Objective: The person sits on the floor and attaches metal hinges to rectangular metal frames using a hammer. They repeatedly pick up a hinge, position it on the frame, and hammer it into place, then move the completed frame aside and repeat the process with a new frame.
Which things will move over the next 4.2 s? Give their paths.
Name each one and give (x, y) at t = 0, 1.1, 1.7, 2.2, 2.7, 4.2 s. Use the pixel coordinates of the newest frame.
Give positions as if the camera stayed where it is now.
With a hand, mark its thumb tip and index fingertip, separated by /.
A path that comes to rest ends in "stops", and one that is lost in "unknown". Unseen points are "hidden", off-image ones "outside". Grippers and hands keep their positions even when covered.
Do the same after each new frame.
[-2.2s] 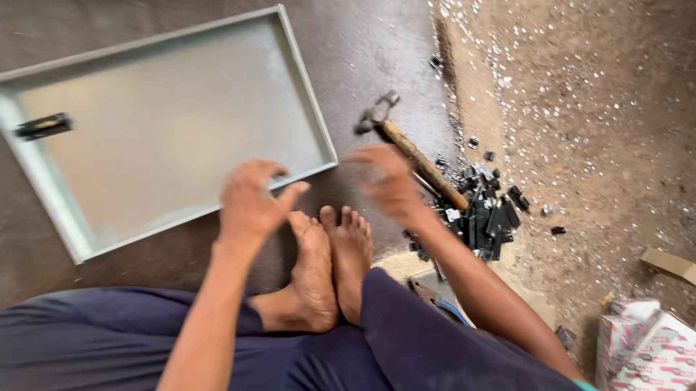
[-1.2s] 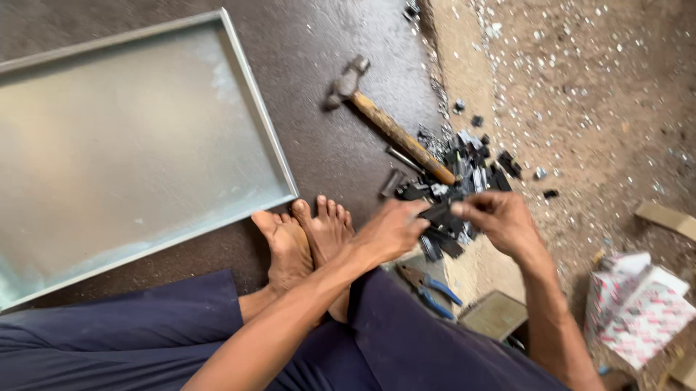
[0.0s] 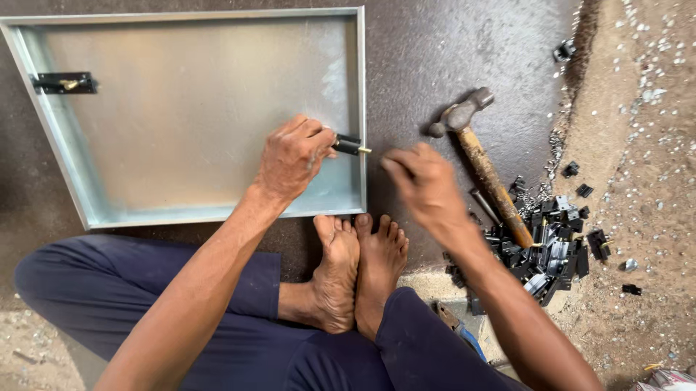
wooden-handled hammer: (486, 174) (486, 174) (486, 174) (479, 158) (424, 113) (466, 158)
black latch hinge with brass pin: (344, 144) (345, 60) (352, 52) (343, 63) (347, 77) (351, 94)
thin silver rod punch: (315, 157) (319, 74) (327, 69) (324, 74) (346, 73) (380, 33)
left hand: (339, 151)/(330, 141) (352, 79)/(348, 61) (357, 73)/(352, 57) (361, 73)/(352, 62) (368, 81)/(358, 78) (392, 38)/(392, 34)
right hand: (388, 166)/(388, 158) (402, 55)/(402, 34) (382, 83)/(397, 81) (495, 205)/(513, 201) (430, 164)/(434, 182) (469, 212)/(462, 237)

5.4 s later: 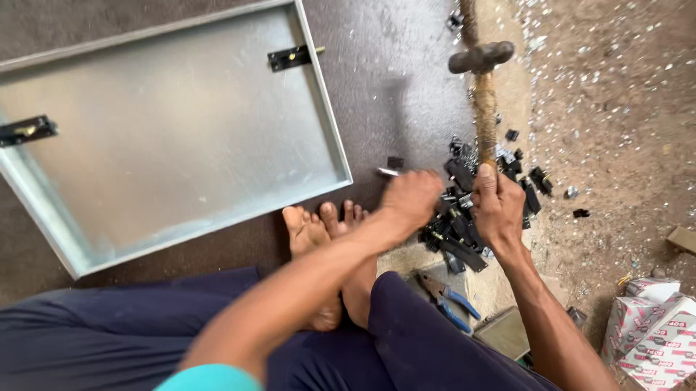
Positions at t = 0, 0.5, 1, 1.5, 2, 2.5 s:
wooden-handled hammer: (485, 117) (446, 134) (569, 74) (610, 100) (444, 186) (463, 226)
thick steel punch: hidden (303, 25) (324, 41) (325, 38) (435, 159) (435, 159)
thin silver rod punch: (389, 172) (429, 216) stops
left hand: (420, 192)/(425, 188) (328, 39)/(331, 14) (336, 55)/(335, 35) (337, 56)/(340, 37) (327, 91)/(320, 73) (301, 193)/(290, 188)
right hand: (483, 165)/(474, 193) (456, 187)/(454, 209) (496, 148)/(473, 176) (515, 149)/(474, 148) (459, 227)/(472, 232) (505, 141)/(510, 141)

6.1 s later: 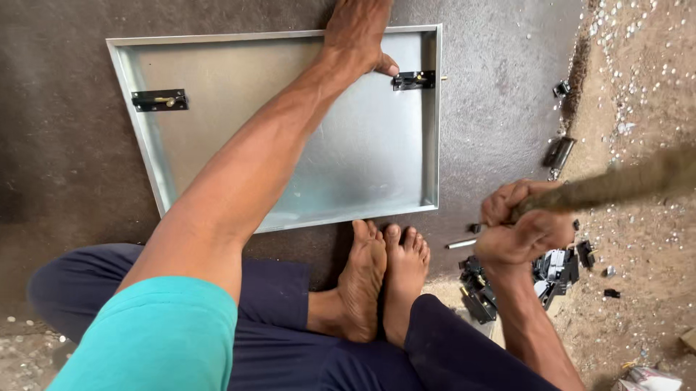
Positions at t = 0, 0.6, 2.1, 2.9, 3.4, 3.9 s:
wooden-handled hammer: (614, 185) (426, 159) hidden (427, 155) stops
pale green-edged metal tray frame: hidden hidden hidden hidden outside (217, 62)
left hand: (396, 72)/outside (391, 68)/outside outside outside outside (258, 157)/(248, 152)
right hand: (528, 217)/(500, 210) (441, 206)/(432, 224) outside outside unknown

